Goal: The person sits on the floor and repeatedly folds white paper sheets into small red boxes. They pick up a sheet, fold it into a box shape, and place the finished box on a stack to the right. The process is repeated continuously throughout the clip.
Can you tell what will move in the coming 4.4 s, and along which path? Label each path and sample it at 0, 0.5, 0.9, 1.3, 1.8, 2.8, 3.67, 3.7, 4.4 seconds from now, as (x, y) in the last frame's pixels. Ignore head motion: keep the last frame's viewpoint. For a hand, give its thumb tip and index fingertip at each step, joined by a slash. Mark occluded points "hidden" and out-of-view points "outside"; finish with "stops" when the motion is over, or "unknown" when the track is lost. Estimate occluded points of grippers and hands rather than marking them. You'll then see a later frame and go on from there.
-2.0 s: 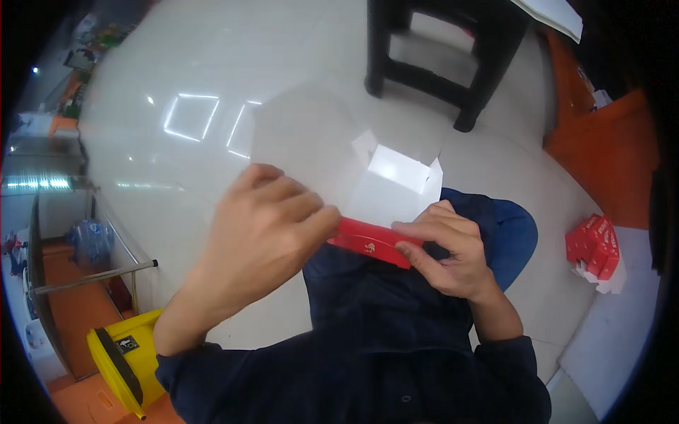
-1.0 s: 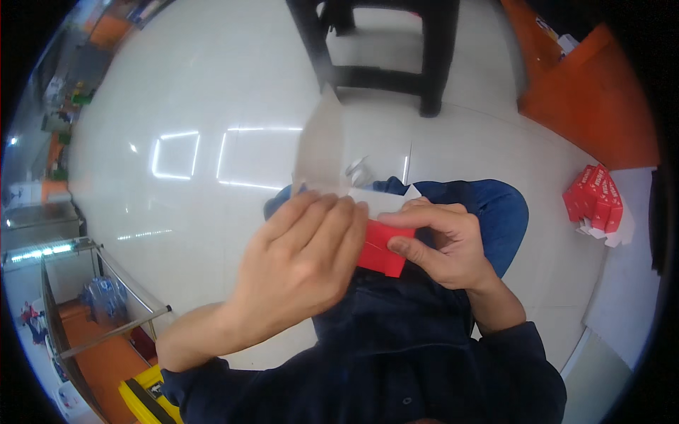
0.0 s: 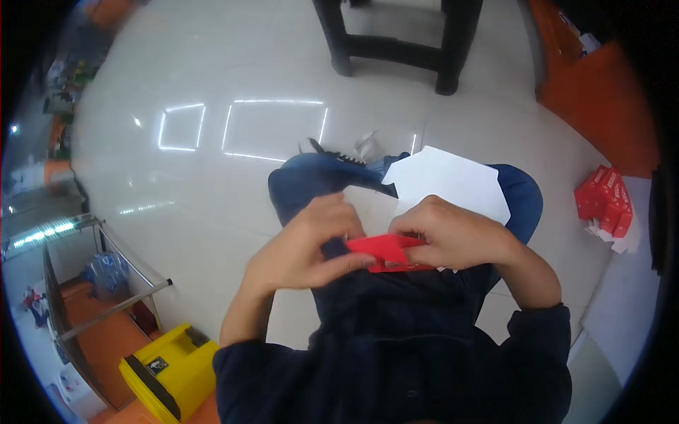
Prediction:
red and white paper box: (395, 228) (408, 220) (398, 233) (388, 206) (380, 215) (436, 138) (625, 209) (621, 206) hidden
left hand: (367, 258)/(357, 248) (371, 242)/(376, 221) (378, 251)/(379, 237) (352, 221)/(343, 216) (361, 229)/(346, 223) (411, 201)/(428, 179) outside outside outside
right hand: (399, 257)/(400, 249) (409, 253)/(411, 251) (410, 254)/(397, 224) (493, 215)/(506, 185) (398, 225)/(415, 195) (438, 203)/(444, 169) (626, 221)/(630, 218) (626, 222)/(628, 217) (491, 186)/(502, 173)

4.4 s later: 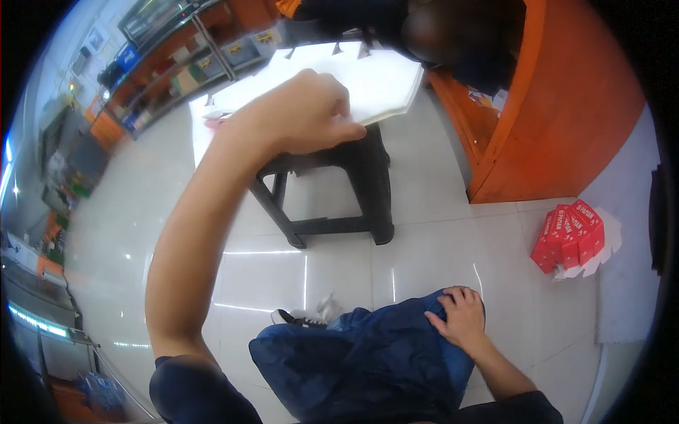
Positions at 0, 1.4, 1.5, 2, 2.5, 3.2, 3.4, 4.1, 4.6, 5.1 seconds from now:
stack of flat box blanks: (339, 87) (262, 42) (218, 45) (136, 286) (224, 334) (273, 380) (274, 379) (231, 392) stops
left hand: (356, 125)/(334, 113) (222, 10)/(219, 13) outside/(150, 3) (60, 179)/(54, 183) (189, 238)/(187, 241) (313, 420)/(311, 403) (307, 418)/(307, 405) (295, 395)/(296, 396) (305, 397)/(306, 396) (297, 400)/(297, 399)
right hand: (435, 311)/(443, 297) (438, 303)/(444, 299) (432, 306)/(437, 301) (205, 392)/(208, 298) (242, 338)/(236, 311) (272, 320)/(266, 308) (303, 331)/(294, 298) (343, 388)/(337, 384) (329, 387)/(311, 383) (318, 397)/(306, 391)

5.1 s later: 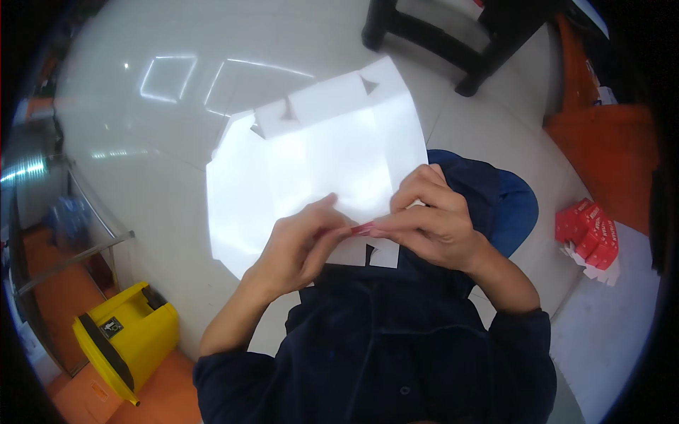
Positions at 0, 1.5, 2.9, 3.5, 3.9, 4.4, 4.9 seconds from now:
red and white paper box: (321, 172) (307, 157) (395, 135) (457, 168) (454, 202) (428, 213) (426, 211)
left hand: (340, 228)/(343, 227) (262, 200)/(267, 190) (352, 175)/(385, 136) (379, 218)/(380, 167) (406, 197)/(424, 149) (376, 255)/(374, 246) (397, 252)/(392, 237)
right hand: (384, 231)/(379, 217) (369, 212)/(358, 193) (417, 208)/(420, 165) (511, 209)/(540, 156) (455, 254)/(454, 249) (433, 243)/(432, 237) (436, 238)/(427, 236)

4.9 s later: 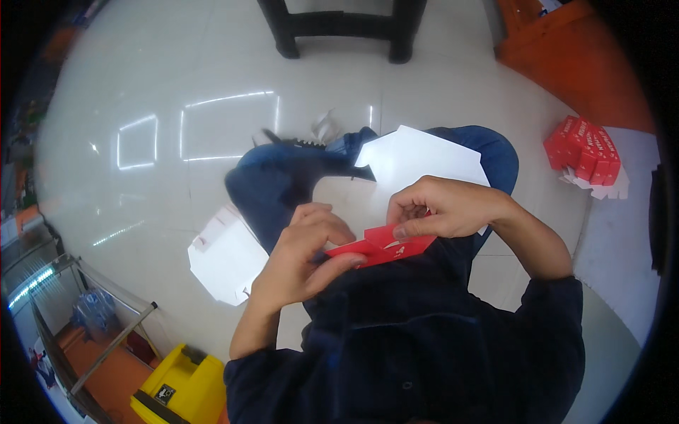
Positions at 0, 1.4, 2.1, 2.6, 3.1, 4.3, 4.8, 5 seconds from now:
red and white paper box: (380, 212) (384, 192) (402, 188) (388, 194) (446, 116) (552, 119) (540, 114) (540, 114)
left hand: (360, 264)/(350, 252) (346, 234)/(336, 230) (362, 222)/(348, 223) (361, 221)/(350, 224) (432, 215)/(441, 182) (293, 106)/(287, 92) (271, 246)/(240, 249) (277, 241)/(250, 243)
right hand: (398, 237)/(395, 233) (432, 247)/(433, 210) (401, 214)/(416, 184) (388, 224)/(392, 203) (430, 206)/(444, 178) (520, 157)/(533, 144) (522, 128)/(516, 122) (526, 117)/(522, 114)

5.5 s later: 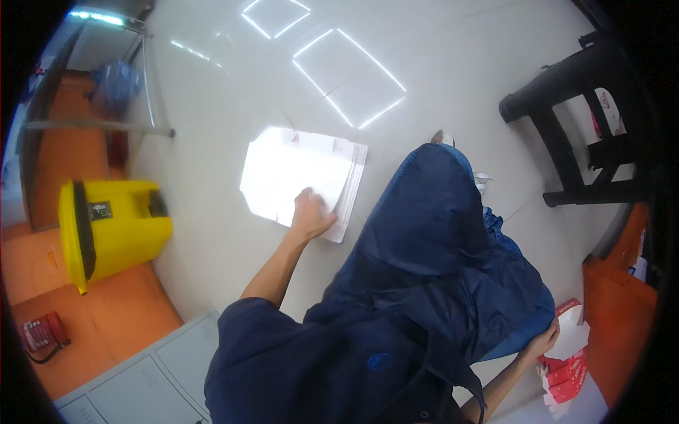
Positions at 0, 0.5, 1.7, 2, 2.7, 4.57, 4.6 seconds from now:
red and white paper box: (297, 178) (288, 173) (479, 261) (484, 270) (484, 238) (549, 255) (556, 246)
left hand: (334, 216)/(322, 203) (306, 203)/(303, 201) (430, 280)/(420, 274) (441, 292)/(424, 287) (453, 298)/(452, 293) (524, 283)/(565, 269) (526, 279)/(568, 267)
right hand: (556, 323)/(555, 318) (550, 319)/(551, 317) (509, 303)/(513, 292) (509, 320)/(514, 308) (496, 304)/(513, 297) (529, 288)/(539, 275) (530, 288)/(541, 273)

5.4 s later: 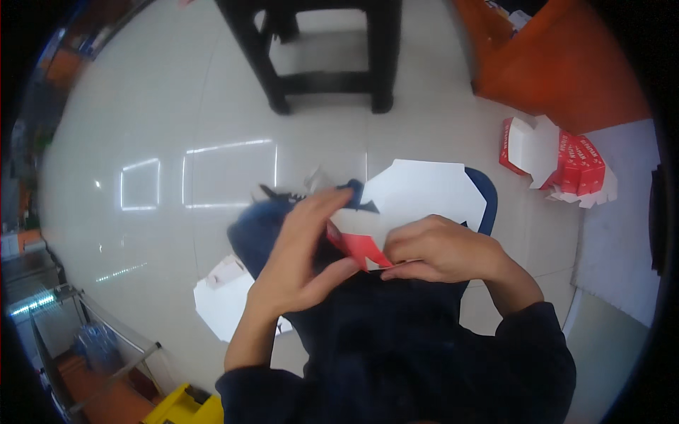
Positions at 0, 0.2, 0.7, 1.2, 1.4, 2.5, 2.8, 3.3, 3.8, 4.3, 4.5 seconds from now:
red and white paper box: (387, 225) (382, 236) (381, 237) (378, 237) (376, 236) (377, 227) (357, 223) (349, 230) (450, 179) (539, 145) (539, 145)
left hand: (356, 263)/(347, 203) (354, 275)/(350, 268) (362, 271)/(363, 260) (359, 265)/(361, 253) (363, 265)/(367, 255) (352, 248)/(347, 248) (356, 266)/(354, 263) (300, 180)/(302, 177) (437, 127)/(432, 129) (207, 182)/(204, 173) (224, 257)/(212, 253)
right hand: (391, 281)/(401, 267) (393, 282)/(400, 273) (385, 270)/(383, 267) (390, 265)/(372, 241) (383, 256)/(366, 231) (391, 240)/(398, 217) (384, 259)/(379, 239) (418, 253)/(414, 252) (498, 215)/(505, 211) (506, 190)/(525, 182) (490, 181)/(495, 180)

